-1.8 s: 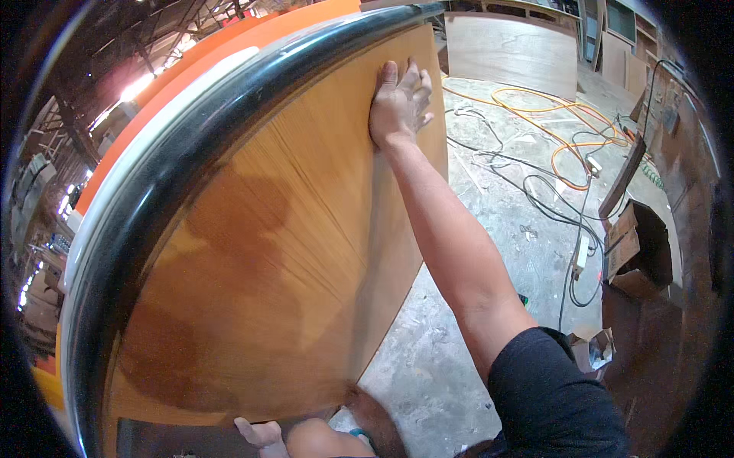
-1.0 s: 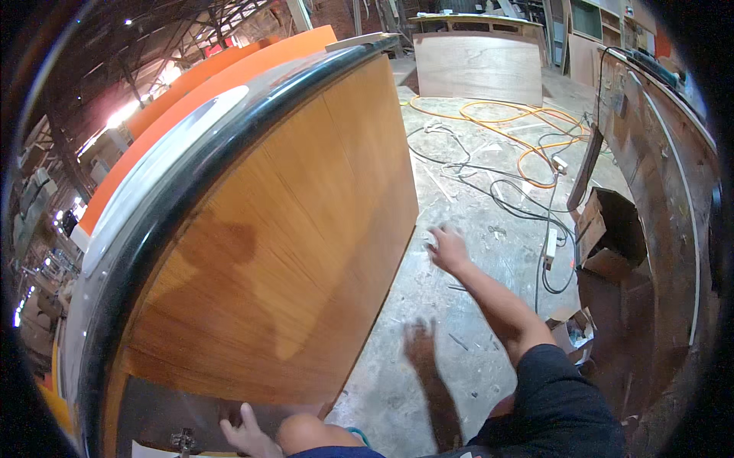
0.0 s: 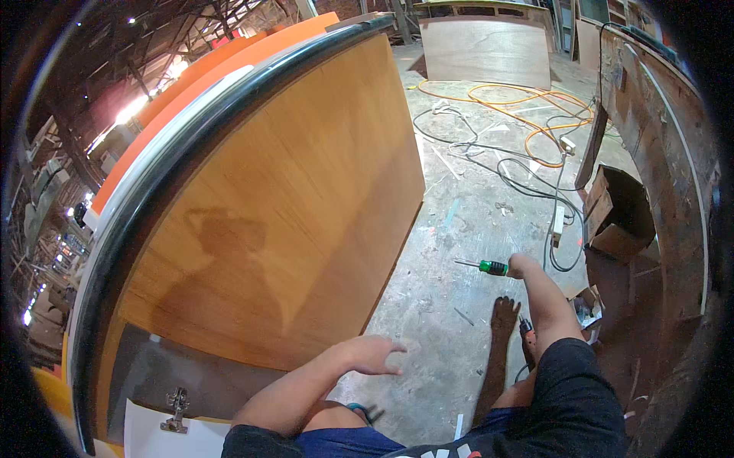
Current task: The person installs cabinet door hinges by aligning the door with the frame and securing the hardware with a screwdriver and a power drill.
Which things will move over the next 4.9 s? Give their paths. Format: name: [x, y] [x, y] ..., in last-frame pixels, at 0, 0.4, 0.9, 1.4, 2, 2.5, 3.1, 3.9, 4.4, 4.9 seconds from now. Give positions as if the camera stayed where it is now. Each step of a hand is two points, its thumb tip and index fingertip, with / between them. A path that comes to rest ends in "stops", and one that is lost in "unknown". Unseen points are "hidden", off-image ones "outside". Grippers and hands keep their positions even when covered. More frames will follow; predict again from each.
green and black screwdriver: [484, 266] [484, 266] [484, 266] [484, 266] [484, 266] [484, 266] [484, 266] [485, 275] [520, 221] [528, 242]
wood-veneer cabinet door with white inner face: [258, 240] [258, 240] [258, 240] [258, 240] [258, 240] [258, 240] [258, 240] [258, 240] [242, 286] [239, 270]
left hand: [399, 377]/[401, 353] [386, 373]/[388, 346] [389, 248]/[389, 230] [398, 301]/[405, 277] [299, 390]/[284, 380] [381, 331]/[378, 310] [381, 271]/[384, 257] [237, 385]/[224, 382] [260, 352]/[217, 342] [252, 350]/[213, 348]
right hand: [509, 276]/[512, 272] [498, 278]/[502, 273] [494, 280]/[497, 275] [483, 278]/[483, 265] [475, 279]/[478, 265] [475, 281]/[480, 265] [476, 282]/[480, 265] [486, 281]/[491, 271] [517, 224]/[522, 217] [524, 247]/[532, 243]

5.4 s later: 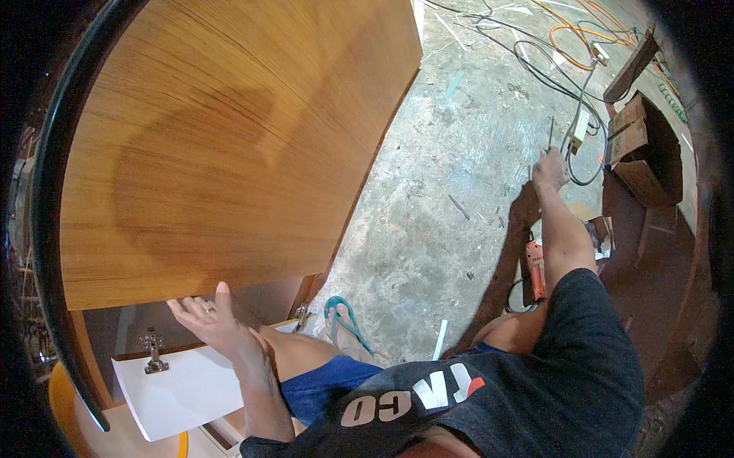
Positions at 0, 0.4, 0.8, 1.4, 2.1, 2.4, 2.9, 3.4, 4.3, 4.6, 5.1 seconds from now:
green and black screwdriver: [548, 150] [537, 136] [503, 117] [538, 154] [580, 214] [588, 214] [579, 194] [525, 249] [344, 149] [345, 146] [349, 143]
wood-veneer cabinet door with white inner face: [201, 183] [230, 190] [260, 191] [511, 82] [502, 57] [464, 82] stops
left hand: [221, 288]/[176, 288] [243, 350]/[203, 334] [361, 332]/[378, 315] [608, 251]/[616, 215] [481, 209]/[472, 187] [459, 215]/[460, 198] [438, 218]/[431, 208] [428, 217]/[419, 208] [346, 153]/[347, 161] [347, 150]/[349, 160] [350, 147]/[355, 155]
right hand: [542, 154]/[550, 151] [528, 136]/[538, 134] [498, 112]/[501, 117] [535, 159]/[532, 169] [566, 165]/[560, 177] [583, 175]/[576, 182] [580, 160]/[573, 165] [525, 238]/[521, 240] [356, 121]/[355, 123] [357, 115]/[356, 114] [366, 116]/[363, 117]

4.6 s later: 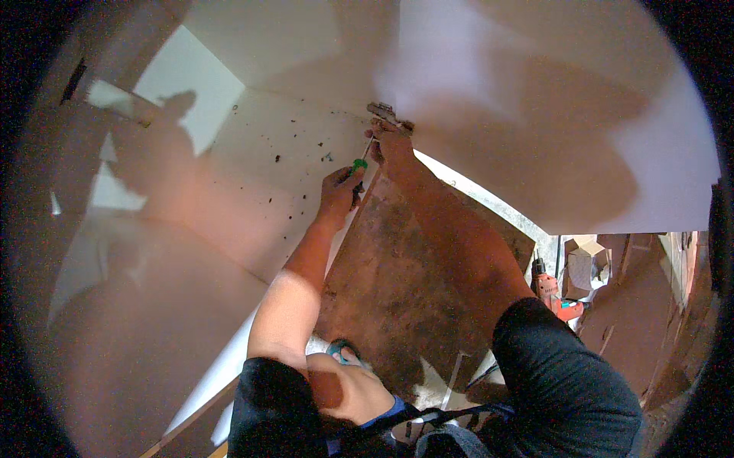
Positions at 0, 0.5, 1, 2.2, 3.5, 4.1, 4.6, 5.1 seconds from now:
green and black screwdriver: [360, 164] [366, 160] [363, 161] [363, 160] outside outside outside outside
left hand: [362, 169]/[362, 181] [367, 165]/[369, 175] [358, 164]/[370, 172] [355, 156]/[358, 166] outside outside outside outside
right hand: [371, 122]/[369, 121] [376, 122]/[372, 123] [378, 123]/[378, 125] [383, 123]/[378, 120] outside outside outside outside

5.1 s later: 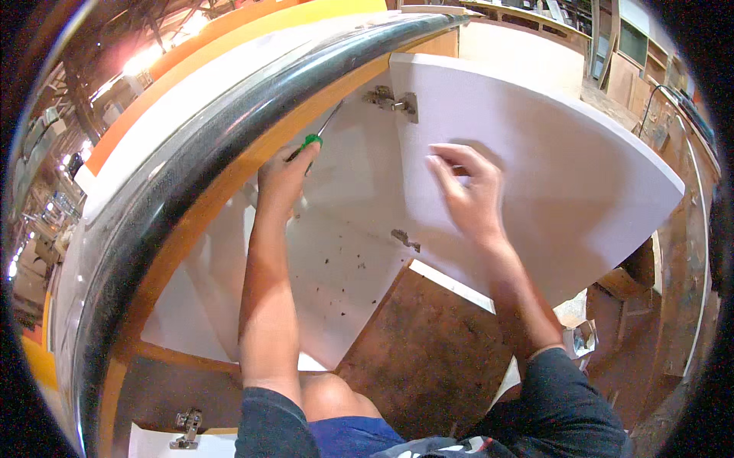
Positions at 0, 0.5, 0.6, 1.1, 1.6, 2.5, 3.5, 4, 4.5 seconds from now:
green and black screwdriver: [314, 139] [316, 139] [314, 157] [321, 243] [334, 259] [329, 243] [331, 160] [338, 134] [336, 134]
left hand: [318, 147]/[313, 156] [317, 155]/[308, 161] [316, 170]/[310, 181] [325, 246]/[322, 263] [333, 263]/[330, 277] [333, 246]/[330, 266] [332, 170]/[327, 174] [340, 144]/[328, 138] [337, 145]/[325, 140]
right hand: [436, 159]/[436, 152] [600, 201]/[601, 193] [553, 238]/[552, 233] [548, 277]/[552, 276] [613, 280]/[602, 283] [593, 264]/[579, 255] [655, 232]/[648, 217] [649, 232]/[641, 222] [651, 232]/[643, 215]

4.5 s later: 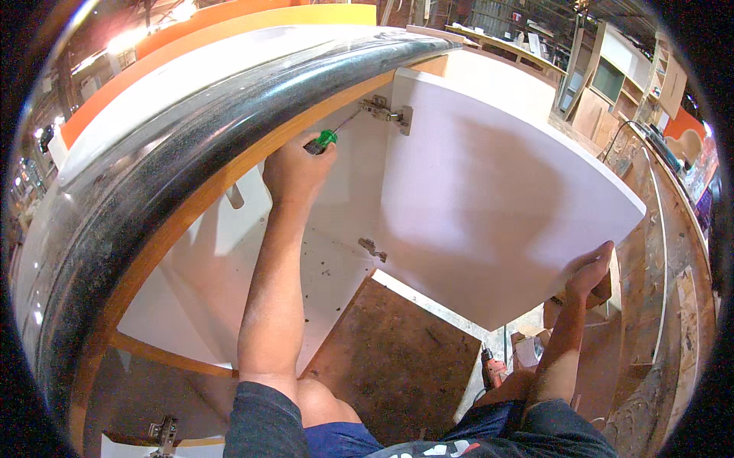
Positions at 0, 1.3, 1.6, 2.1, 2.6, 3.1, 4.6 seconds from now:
wood-veneer cabinet door with white inner face: [502, 200] [503, 198] [503, 197] [502, 197] [502, 197] [504, 197] [490, 192]

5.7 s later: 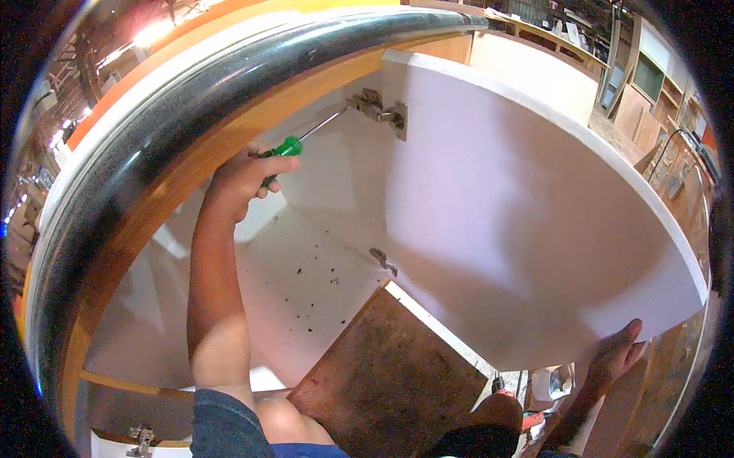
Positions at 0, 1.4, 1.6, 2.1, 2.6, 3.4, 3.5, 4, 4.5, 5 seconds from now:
green and black screwdriver: [294, 144] [299, 144] [297, 141] [270, 302] hidden outside outside outside [215, 443] [249, 420]
wood-veneer cabinet door with white inner face: [528, 218] [527, 218] [531, 219] [532, 288] [330, 266] [237, 244] [241, 240] [250, 243] stops
left hand: [292, 162]/[277, 163] [306, 160]/[285, 162] [302, 156]/[282, 155] [290, 315]/[277, 318] unknown
right hand: [637, 328]/[639, 317] [635, 317]/[636, 308] [632, 310]/[636, 304] outside/[594, 420] outside [308, 223]/[367, 167] [329, 162]/[395, 118] unknown

